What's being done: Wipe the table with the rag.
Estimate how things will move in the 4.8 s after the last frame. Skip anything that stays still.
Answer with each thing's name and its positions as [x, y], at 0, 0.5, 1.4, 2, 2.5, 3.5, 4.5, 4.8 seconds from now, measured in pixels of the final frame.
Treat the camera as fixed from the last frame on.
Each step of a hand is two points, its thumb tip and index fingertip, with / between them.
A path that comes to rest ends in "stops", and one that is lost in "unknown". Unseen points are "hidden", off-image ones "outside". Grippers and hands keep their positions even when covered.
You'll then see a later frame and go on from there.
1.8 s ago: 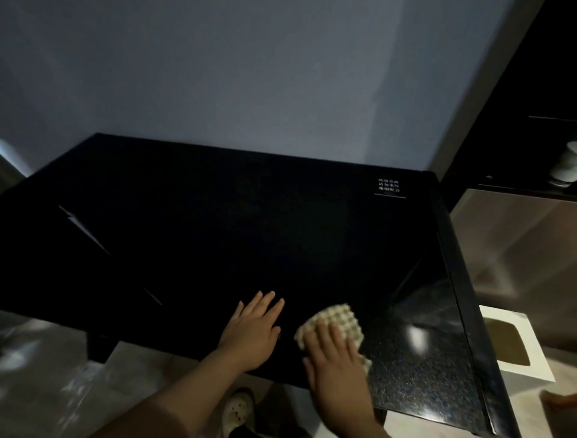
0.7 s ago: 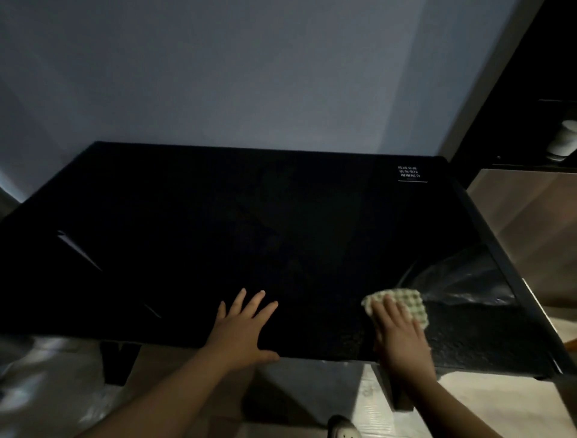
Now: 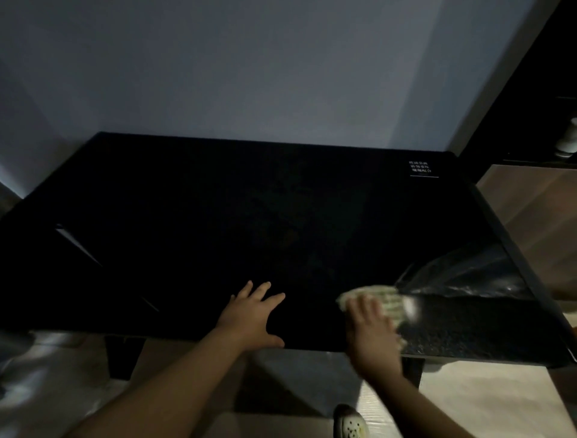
green checkered rag: [372, 310] [365, 305] [363, 262] [325, 296] [353, 306] [309, 250] [314, 210] [309, 207]
left hand: [284, 340]/[284, 288] [284, 339]/[284, 287] [264, 288]/[267, 264] [253, 301]/[263, 274] [246, 315]/[262, 285] [262, 262]/[272, 244] [259, 230]/[267, 216] [263, 219]/[269, 207]
right hand: [348, 319]/[347, 290] [337, 310]/[338, 289] [338, 261]/[337, 244] [296, 315]/[302, 297] [324, 314]/[325, 291] [289, 259]/[287, 242] [291, 215]/[293, 208] [292, 214]/[290, 204]

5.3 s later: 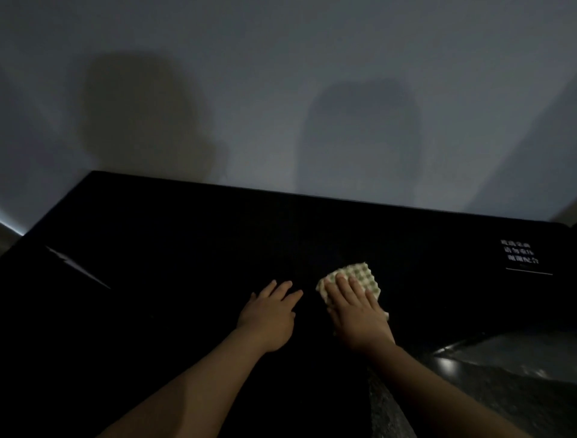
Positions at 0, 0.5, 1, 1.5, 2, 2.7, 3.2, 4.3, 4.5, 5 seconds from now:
green checkered rag: [351, 288] [348, 226] [349, 224] [348, 232] [344, 227] [310, 316] [303, 333] [364, 327] [289, 342] [330, 283]
left hand: [294, 308]/[301, 284] [306, 259]/[304, 240] [304, 254]/[304, 235] [303, 254]/[304, 236] [303, 254]/[304, 235] [273, 353]/[261, 298] [254, 394]/[240, 315] [240, 379]/[240, 335] [239, 359]/[243, 319] [239, 301]/[244, 274]
right hand: [327, 301]/[327, 272] [329, 232]/[328, 213] [327, 232]/[329, 213] [332, 243]/[327, 220] [327, 236]/[324, 216] [289, 341]/[279, 304] [292, 375]/[287, 356] [337, 337]/[340, 302] [261, 357]/[265, 319] [309, 286]/[313, 259]

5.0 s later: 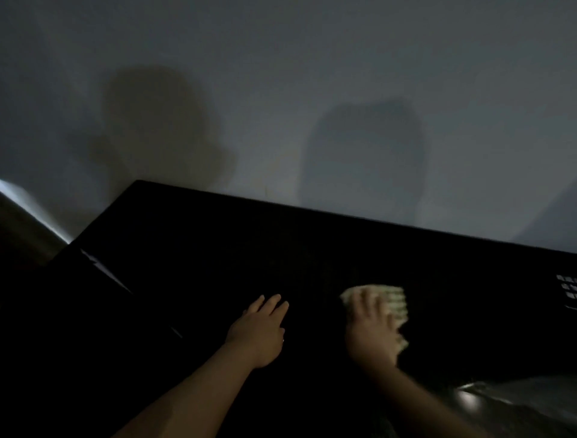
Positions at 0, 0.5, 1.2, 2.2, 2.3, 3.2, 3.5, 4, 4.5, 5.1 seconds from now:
green checkered rag: [377, 311] [376, 288] [347, 257] [382, 226] [390, 235] [368, 317] [349, 303] [325, 284] [307, 257] [280, 221]
left hand: [285, 323]/[288, 295] [287, 289]/[289, 265] [288, 274]/[293, 255] [292, 243]/[296, 231] [292, 244]/[296, 231] [264, 325]/[267, 299] [241, 301]/[248, 277] [220, 279]/[229, 258] [230, 258]/[238, 242] [232, 243]/[240, 230]
right hand: [354, 312]/[357, 283] [347, 284]/[350, 269] [328, 269]/[322, 254] [364, 225]/[364, 216] [369, 232]/[374, 222] [340, 318]/[333, 295] [325, 305]/[326, 277] [304, 272]/[313, 252] [284, 255]/[288, 237] [262, 222]/[267, 208]

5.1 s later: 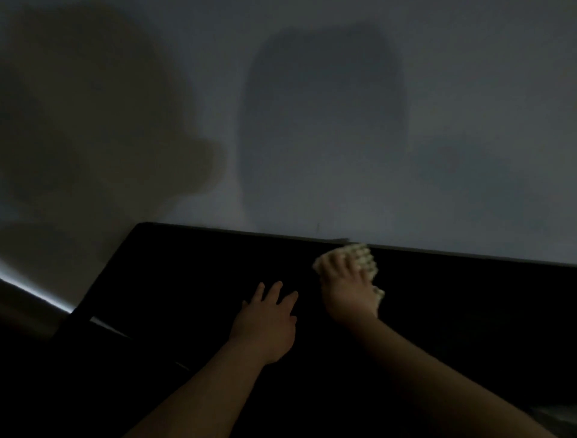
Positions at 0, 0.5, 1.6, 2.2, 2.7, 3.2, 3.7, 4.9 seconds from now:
green checkered rag: [349, 269] [348, 258] [339, 359] [386, 330] [372, 311] [347, 259] [355, 264] [186, 266]
left hand: [295, 312]/[296, 286] [288, 296]/[290, 270] [285, 364]/[284, 327] [260, 375]/[268, 338] [221, 328]/[229, 298] [206, 295]/[215, 274] [202, 297]/[210, 273] [115, 304]/[123, 294]
right hand: [326, 273]/[325, 251] [319, 263]/[324, 244] [327, 422]/[315, 393] [361, 335]/[351, 304] [339, 302]/[352, 278] [320, 255]/[326, 240] [329, 258]/[336, 243] [165, 296]/[175, 288]

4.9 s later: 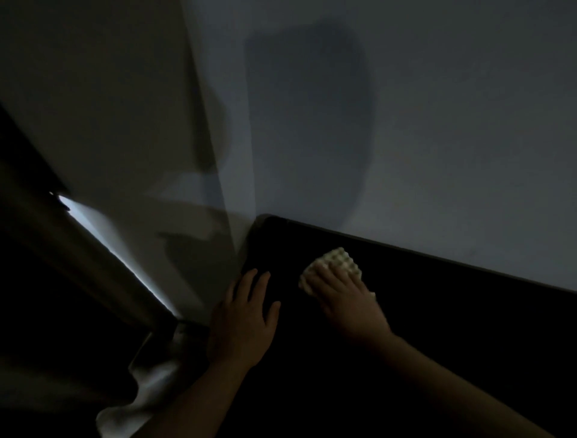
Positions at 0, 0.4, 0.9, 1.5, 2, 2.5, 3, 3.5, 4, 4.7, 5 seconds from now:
green checkered rag: [333, 274] [332, 262] [288, 232] [414, 278] [332, 280] [294, 254] [353, 311] [461, 381] outside outside outside
left hand: [278, 306]/[267, 292] [250, 280]/[236, 264] [246, 280]/[234, 278] [244, 285]/[235, 281] [231, 312]/[232, 291] [222, 311]/[225, 307] [243, 340]/[242, 316] [308, 387]/[306, 344] outside/[394, 405] outside outside
right hand: [318, 303]/[311, 293] [315, 284]/[310, 274] [261, 244]/[258, 226] [384, 269]/[389, 252] [303, 291]/[297, 269] [263, 265]/[261, 247] [320, 317]/[316, 290] [419, 365]/[422, 333] outside/[499, 408] outside outside

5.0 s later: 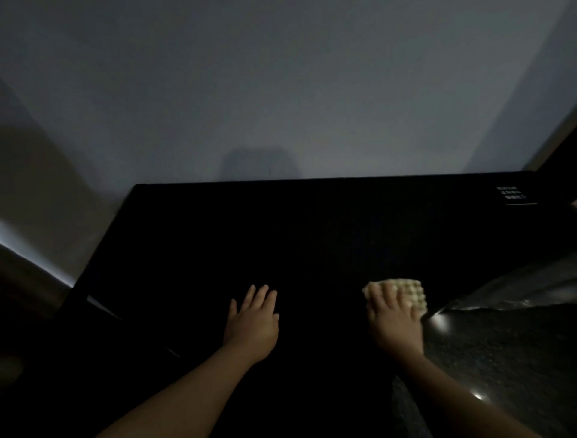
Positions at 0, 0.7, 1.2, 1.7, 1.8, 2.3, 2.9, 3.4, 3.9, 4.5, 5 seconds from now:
green checkered rag: [397, 301] [378, 341] [397, 353] [402, 362] [390, 364] [380, 387] [406, 393] outside [496, 414] [325, 411] [270, 418]
left hand: [277, 308]/[275, 284] [310, 333]/[302, 306] [316, 341]/[308, 313] [319, 361]/[315, 329] [319, 362]/[314, 330] [315, 382]/[315, 346] [344, 407]/[335, 368] [399, 413]/[378, 373] outside/[347, 390] outside/[198, 387] outside/[196, 390]
right hand: [367, 301]/[369, 278] [359, 370]/[340, 330] [377, 387]/[369, 364] [382, 398]/[371, 374] [369, 401]/[360, 378] [354, 437]/[344, 409] outside/[379, 424] outside/[560, 377] [459, 422]/[451, 376] [283, 423]/[294, 374] outside/[240, 408]

